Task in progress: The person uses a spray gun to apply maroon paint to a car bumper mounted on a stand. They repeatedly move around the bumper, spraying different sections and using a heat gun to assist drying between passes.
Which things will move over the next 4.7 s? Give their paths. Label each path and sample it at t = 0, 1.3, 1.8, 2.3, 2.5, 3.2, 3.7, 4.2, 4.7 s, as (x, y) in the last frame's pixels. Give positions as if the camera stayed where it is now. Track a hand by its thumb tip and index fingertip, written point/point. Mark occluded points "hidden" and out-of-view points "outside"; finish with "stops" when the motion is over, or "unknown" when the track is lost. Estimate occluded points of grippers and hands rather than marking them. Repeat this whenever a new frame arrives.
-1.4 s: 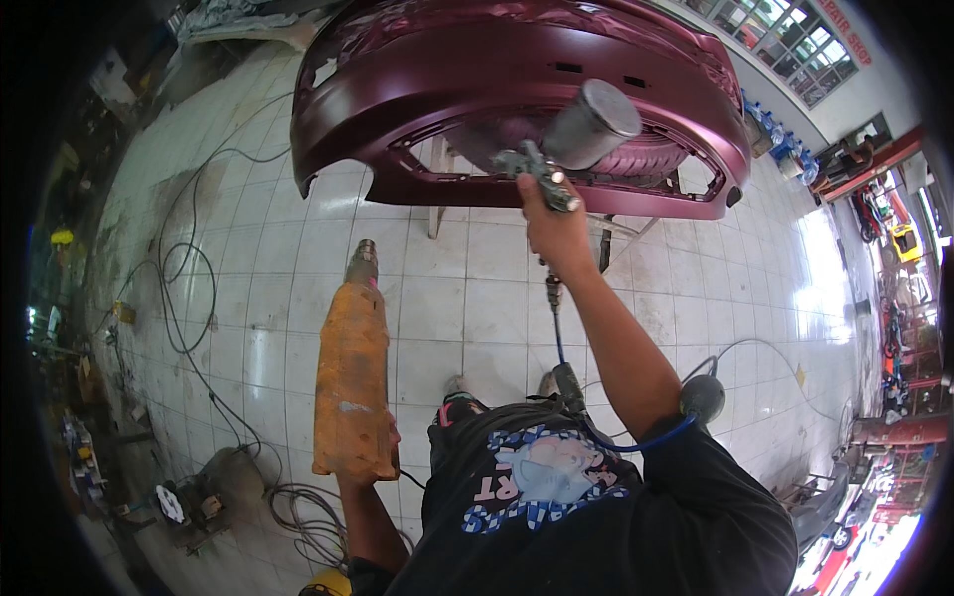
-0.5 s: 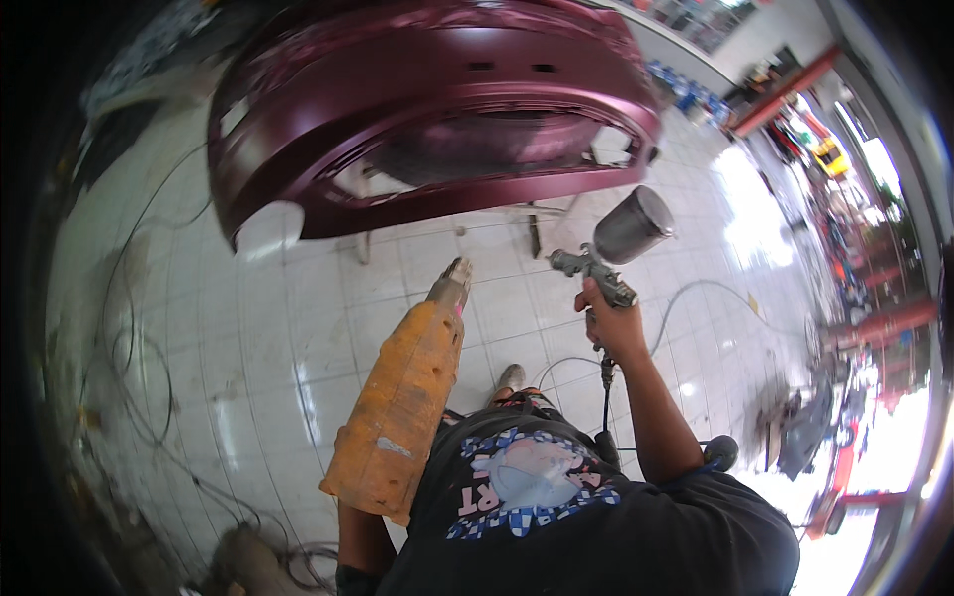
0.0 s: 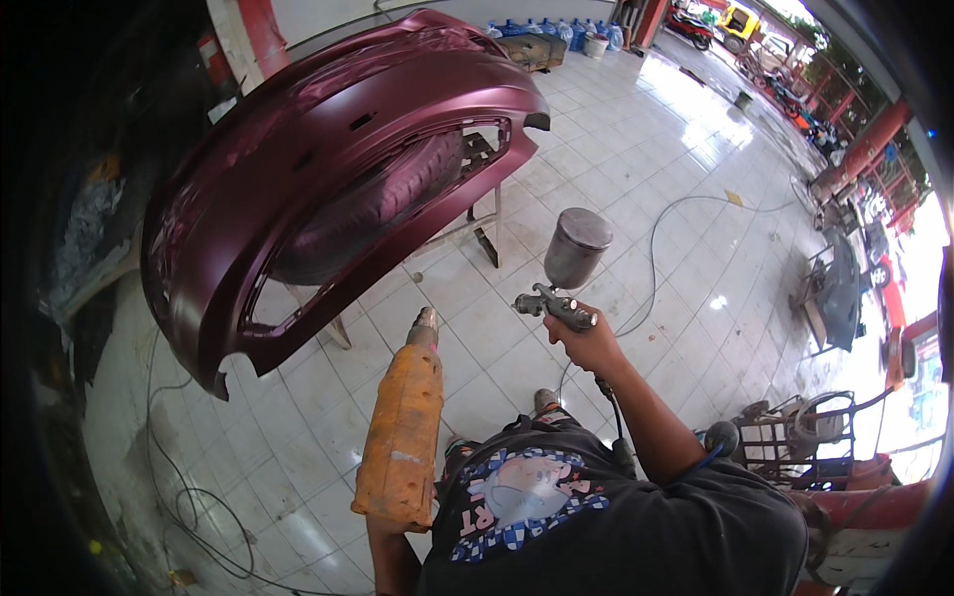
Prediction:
metal spray gun with paint cup: (563, 286) (632, 271) (621, 271) (624, 274) (623, 276) (600, 292) (587, 310) (579, 316) (576, 316)
orange heat gun: (404, 428) (487, 368) (479, 374) (490, 366) (495, 363) (481, 363) (473, 370) (470, 359) (462, 361)
left hand: (427, 491)/(415, 463) (512, 430)/(493, 405) (510, 435)/(489, 414) (516, 431)/(498, 406) (517, 425)/(503, 404) (514, 424)/(497, 404) (499, 431)/(477, 404) (509, 419)/(485, 393) (492, 419)/(465, 387)
right hand: (547, 318)/(554, 327) (616, 293)/(619, 301) (607, 297)/(608, 302) (611, 299)/(612, 303) (612, 301)/(610, 295) (591, 332)/(598, 299) (578, 349)/(584, 315) (575, 353)/(578, 323) (570, 355)/(572, 326)

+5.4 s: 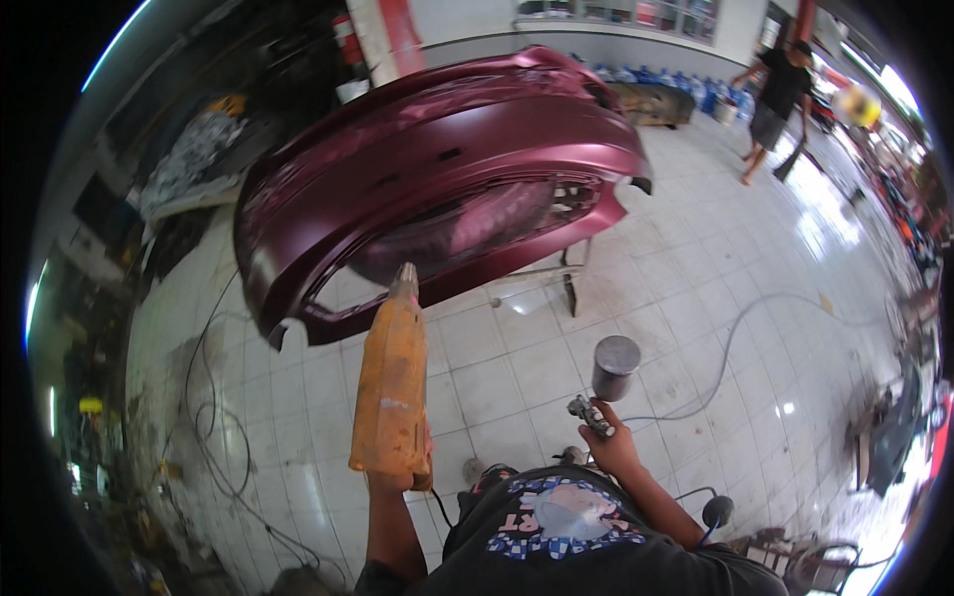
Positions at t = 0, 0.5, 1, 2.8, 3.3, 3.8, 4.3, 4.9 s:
metal spray gun with paint cup: (601, 396) (566, 394) (587, 405) (587, 407) (560, 406) (495, 392) (471, 245) (342, 206)
orange heat gun: (392, 380) (277, 398) (400, 318) hidden (244, 370) (212, 404) (167, 373) (165, 360)
left hand: (404, 435)/(405, 408) (322, 435)/(307, 408) (439, 384)/(424, 351) (400, 363)/(408, 368) (270, 414)/(261, 381) (235, 443)/(232, 414) (177, 417)/(189, 385) (170, 385)/(179, 370)
right hand: (582, 430)/(594, 401) (553, 430)/(557, 402) (574, 439)/(579, 413) (568, 440)/(570, 418) (547, 441)/(552, 421) (487, 427)/(490, 418) (454, 282)/(464, 291) (328, 232)/(342, 238)

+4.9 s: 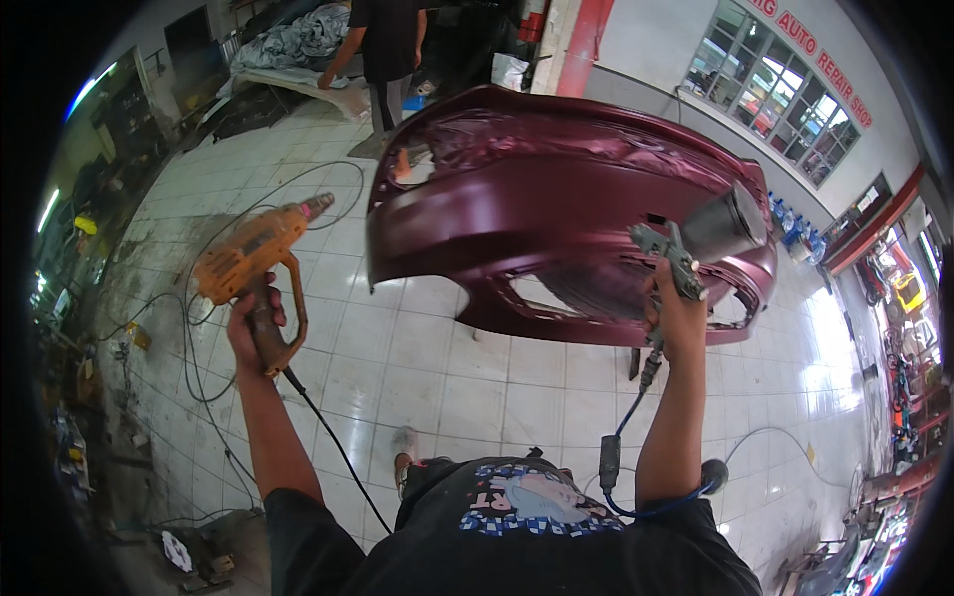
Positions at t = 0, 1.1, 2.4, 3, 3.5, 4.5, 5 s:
metal spray gun with paint cup: (687, 249) (454, 202) (505, 252) (464, 278) (430, 270) (471, 282) (484, 297)
orange heat gun: (253, 250) (230, 275) (260, 297) (273, 318) (270, 314) (278, 280) (262, 275)
left hand: (250, 292)/(268, 274) (227, 298)/(244, 294) (255, 324)/(272, 320) (266, 336)/(280, 336) (261, 332)/(277, 334) (256, 317)/(285, 306) (254, 315)/(267, 299)
right hand: (660, 261)/(652, 268) (437, 222)/(444, 244) (480, 270)/(489, 284) (438, 304)/(450, 317) (401, 299)/(421, 287) (437, 308)/(452, 306) (452, 318)/(461, 325)

